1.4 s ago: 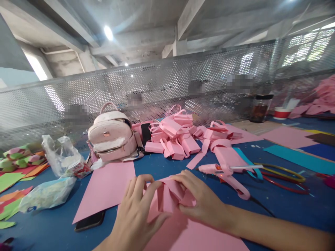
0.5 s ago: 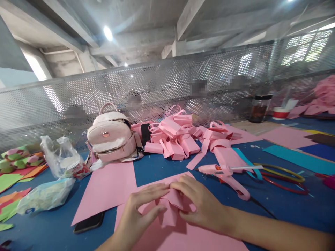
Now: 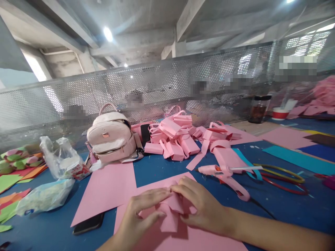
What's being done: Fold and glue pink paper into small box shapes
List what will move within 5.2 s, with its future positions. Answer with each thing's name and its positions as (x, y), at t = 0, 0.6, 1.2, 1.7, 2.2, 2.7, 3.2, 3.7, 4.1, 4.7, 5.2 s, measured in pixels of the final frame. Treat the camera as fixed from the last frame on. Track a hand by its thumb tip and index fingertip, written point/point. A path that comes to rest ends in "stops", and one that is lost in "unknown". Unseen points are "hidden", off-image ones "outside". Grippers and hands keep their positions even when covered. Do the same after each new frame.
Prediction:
small pink paper box: (170, 211) (168, 202) (167, 191) (167, 189) (165, 186) (166, 186) (163, 187) (161, 185) (160, 185) (161, 186) (161, 188)
left hand: (168, 214)/(171, 192) (157, 218)/(164, 190) (161, 200)/(157, 179) (160, 202)/(154, 175) (160, 202)/(145, 172) (158, 195)/(149, 170) (158, 199)/(154, 180) (157, 192)/(153, 180) (154, 191)/(146, 171) (154, 195)/(145, 174) (156, 197)/(147, 173)
right hand: (176, 210)/(170, 194) (176, 205)/(165, 187) (176, 198)/(169, 176) (176, 199)/(171, 172) (174, 194)/(171, 168) (175, 191)/(171, 170) (175, 197)/(168, 175) (176, 195)/(168, 175) (175, 193)/(169, 176) (176, 193)/(171, 171) (176, 194)/(172, 172)

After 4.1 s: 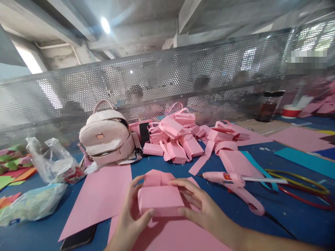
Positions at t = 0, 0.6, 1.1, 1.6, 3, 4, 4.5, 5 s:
small pink paper box: (160, 197) (161, 198) (161, 200) (162, 199) (161, 210) (167, 226) (172, 242) (166, 222)
left hand: (151, 204)/(143, 177) (152, 208)/(143, 181) (154, 212)/(145, 181) (149, 208)/(145, 185) (151, 208)/(144, 180) (157, 205)/(154, 218) (152, 222)/(144, 224) (143, 208)/(155, 209)
right hand: (177, 209)/(170, 185) (178, 210)/(172, 179) (178, 211)/(173, 180) (179, 212)/(173, 184) (178, 225)/(167, 190) (173, 206)/(180, 208) (176, 212)/(187, 219) (183, 200)/(176, 205)

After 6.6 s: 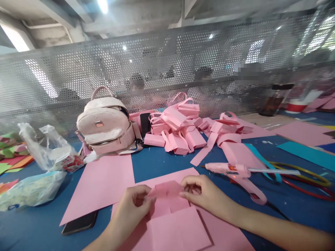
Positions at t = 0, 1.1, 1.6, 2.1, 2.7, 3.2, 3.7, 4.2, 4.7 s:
small pink paper box: (175, 220) (178, 220) (177, 220) (178, 221) (178, 224) (177, 227) (176, 229) (176, 220) (175, 236)
left hand: (159, 196)/(156, 204) (156, 200)/(163, 197) (158, 201)/(167, 196) (158, 202)/(166, 198) (140, 210)/(155, 215) (145, 208)/(154, 204) (154, 188)/(155, 196) (153, 206)/(165, 203) outside/(171, 231)
right hand: (177, 193)/(185, 198) (180, 191)/(168, 200) (176, 188)/(173, 197) (173, 197)/(171, 199) (190, 194)/(195, 205) (186, 195)/(178, 199) (178, 191)/(171, 193) (189, 200)/(171, 202) outside/(170, 232)

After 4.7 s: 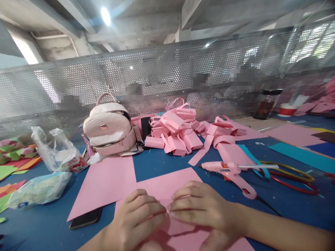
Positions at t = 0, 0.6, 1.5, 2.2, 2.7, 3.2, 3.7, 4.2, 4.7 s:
small pink paper box: (173, 222) (166, 206) (171, 207) (173, 202) (171, 198) (169, 195) (167, 194) (165, 199) (165, 201)
left hand: outside/(170, 218) (166, 218)/(170, 189) (168, 220)/(178, 205) (172, 224)/(181, 201) (172, 228)/(174, 211) (165, 214)/(167, 216) (156, 217)/(169, 201) (151, 208)/(164, 202) (150, 205)/(160, 203)
right hand: outside/(169, 218) (183, 205)/(164, 195) (178, 194)/(165, 175) (176, 199)/(166, 174) unknown

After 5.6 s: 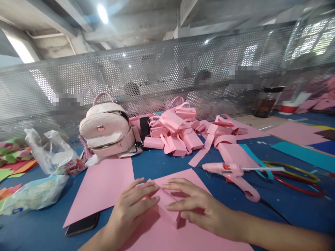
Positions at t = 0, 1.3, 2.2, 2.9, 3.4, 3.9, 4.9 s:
small pink paper box: (164, 204) (153, 167) stops
pink paper sheet: (102, 187) (102, 187) (102, 187) (103, 183) (106, 168) (170, 250) (170, 229)
left hand: (149, 203)/(159, 199) (156, 159)/(157, 154) unknown
right hand: (179, 217)/(166, 214) outside outside outside outside (187, 207)/(172, 184) (177, 218)/(165, 192)

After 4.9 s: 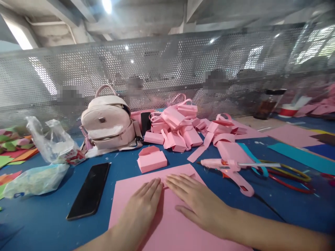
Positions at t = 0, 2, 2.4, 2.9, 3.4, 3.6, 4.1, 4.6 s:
pink paper sheet: (167, 216) (167, 199) (166, 205) (162, 201) (162, 191) (163, 189) (164, 187) (168, 188)
left hand: (153, 199)/(164, 184) (144, 207)/(155, 194) (147, 188)/(148, 192) (148, 196)/(158, 190) (151, 205)/(160, 193) (154, 204)/(161, 190) (156, 203)/(165, 191) (158, 206)/(165, 191)
right hand: (175, 207)/(164, 184) (183, 211)/(165, 190) (183, 204)/(164, 188) (185, 206)/(163, 193) (181, 205)/(163, 183) (178, 207)/(163, 185) (182, 206)/(168, 183) (181, 214)/(179, 181)

